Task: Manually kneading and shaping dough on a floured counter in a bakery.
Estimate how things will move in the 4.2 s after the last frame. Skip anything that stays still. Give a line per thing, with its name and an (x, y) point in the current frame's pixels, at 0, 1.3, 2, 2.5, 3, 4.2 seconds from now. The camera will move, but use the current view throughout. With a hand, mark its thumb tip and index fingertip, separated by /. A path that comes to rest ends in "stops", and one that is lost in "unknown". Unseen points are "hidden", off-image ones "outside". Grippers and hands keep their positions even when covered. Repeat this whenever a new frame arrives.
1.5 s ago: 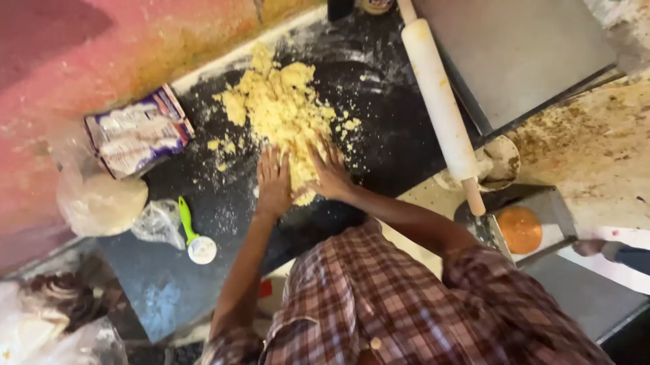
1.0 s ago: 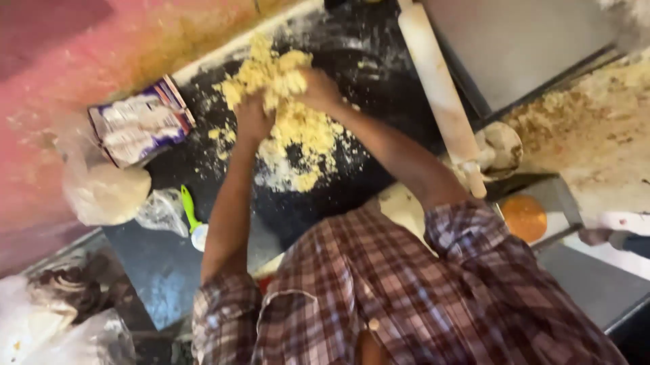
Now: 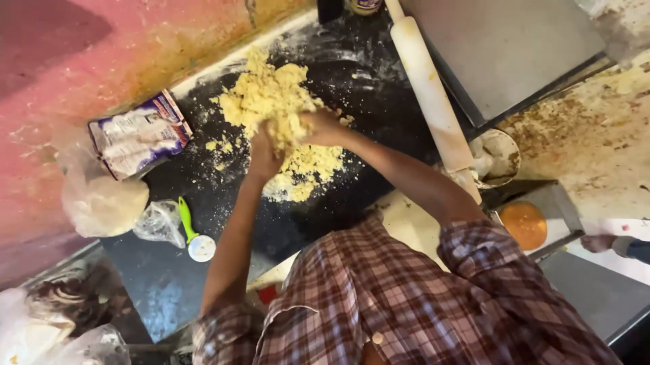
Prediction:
crumbly yellow dough: (279, 120) (273, 111) (278, 109) (277, 111) (262, 113) (261, 115)
left hand: (285, 144)/(275, 117) (287, 153)/(290, 127) (291, 164)/(299, 134) (283, 114)/(252, 94) (275, 122)/(263, 108) (282, 126)/(274, 104)
right hand: (298, 145)/(304, 130) (321, 139)/(305, 127) (330, 145)/(306, 129) (307, 103)/(292, 90) (283, 132)/(278, 110) (292, 126)/(287, 116)

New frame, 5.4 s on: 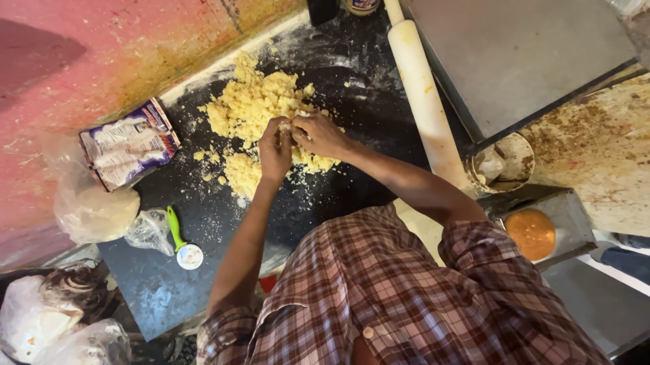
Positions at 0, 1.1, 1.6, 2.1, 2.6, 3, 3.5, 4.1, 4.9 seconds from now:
crumbly yellow dough: (260, 118) (272, 123) (268, 110) (274, 107) (283, 114) (288, 105) (286, 105) (290, 107) (287, 111)
left hand: (288, 130)/(292, 121) (265, 138)/(264, 124) (298, 156)/(286, 136) (294, 148)/(284, 137) (306, 152)/(293, 136) (304, 143)/(301, 125) (306, 146)/(299, 125) (318, 149)/(305, 122) (289, 140)/(293, 140)
right hand: (296, 134)/(295, 129) (299, 123)/(298, 116) (314, 143)/(296, 124) (302, 125)/(309, 114) (331, 141)/(320, 127) (336, 137)/(330, 114) stops

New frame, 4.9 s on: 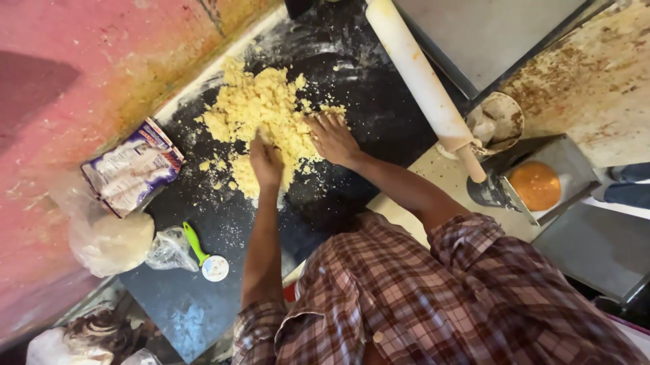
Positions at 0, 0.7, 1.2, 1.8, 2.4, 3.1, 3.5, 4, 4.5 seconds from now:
crumbly yellow dough: (259, 117) (259, 117) (257, 117) (258, 121) (254, 122) (245, 121) (244, 127) (242, 125) (246, 136)
left hand: (266, 145)/(271, 144) (229, 130)/(241, 118) (296, 152)/(287, 129) (219, 112)/(238, 92) (245, 134)/(237, 122) (249, 159)/(246, 140) (234, 129)/(221, 143) (244, 137)/(238, 128) (240, 137)/(233, 123)
right hand: (309, 135)/(304, 114) (307, 138)/(302, 118) (308, 139)/(305, 112) (307, 137)/(299, 113) (304, 140)/(296, 115) (278, 144)/(260, 133) (254, 111)/(260, 103) (259, 125)/(255, 113) (258, 140)/(254, 116)

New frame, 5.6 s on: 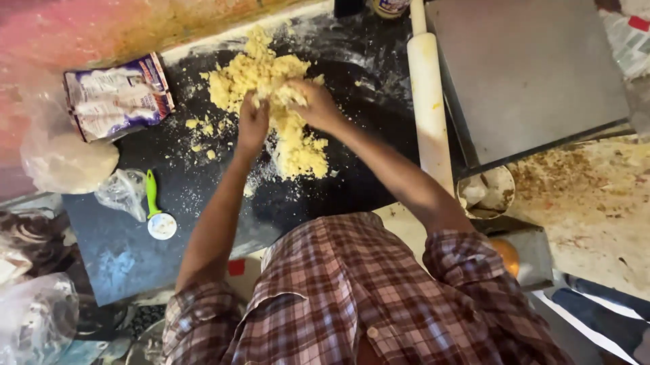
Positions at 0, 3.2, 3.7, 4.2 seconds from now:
crumbly yellow dough: (272, 99) (344, 67) (246, 28) (271, 35)
left hand: (267, 100)/(258, 88) (244, 21)/outside (252, 51)/(216, 26) (267, 64)/(229, 39)
right hand: (291, 105)/(288, 81) (455, 227)/(463, 218) unknown

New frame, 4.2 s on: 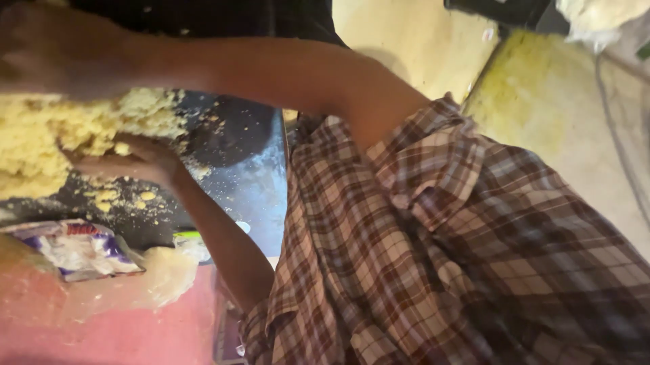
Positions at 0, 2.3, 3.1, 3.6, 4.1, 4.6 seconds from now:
crumbly yellow dough: (66, 130) (201, 133) (203, 129) (189, 122) (178, 121) (163, 119)
left hand: (116, 132)/(71, 159) (130, 174)/(131, 177) (167, 167)/(152, 156) (193, 185)/(157, 185) (167, 190)/(149, 185) (110, 148)/(101, 116)
right hand: (16, 68)/outside (135, 138)/(115, 121) (156, 172)/(107, 173) (129, 138)/(86, 137) (142, 132)/(116, 145) (101, 152)/(88, 126)

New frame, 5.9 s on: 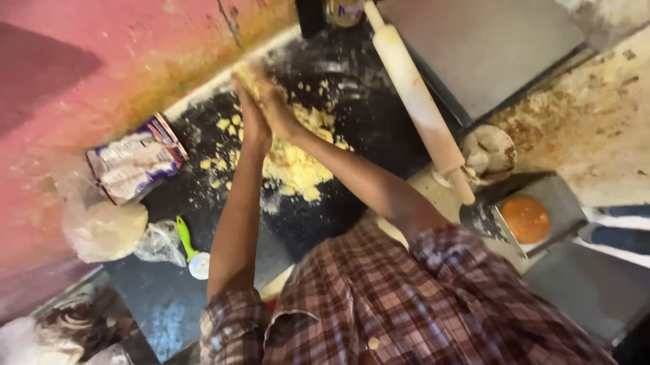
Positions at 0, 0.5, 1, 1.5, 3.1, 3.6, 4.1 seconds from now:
crumbly yellow dough: (292, 147) (271, 150) stops
clear plastic bag of flour: (102, 225) (102, 225) (102, 225) (106, 223) (134, 156) (174, 133) (145, 148)
left hand: (234, 86)/(232, 71) (262, 95)/(236, 87) (193, 207)/(153, 210) (91, 238)/(87, 250) (188, 208)/(177, 191) (140, 186)/(129, 172) (108, 199)/(90, 186)
right hand: (276, 84)/(260, 55) (308, 58)/(275, 31) (309, 124)/(298, 104) (279, 126)/(272, 117) unknown

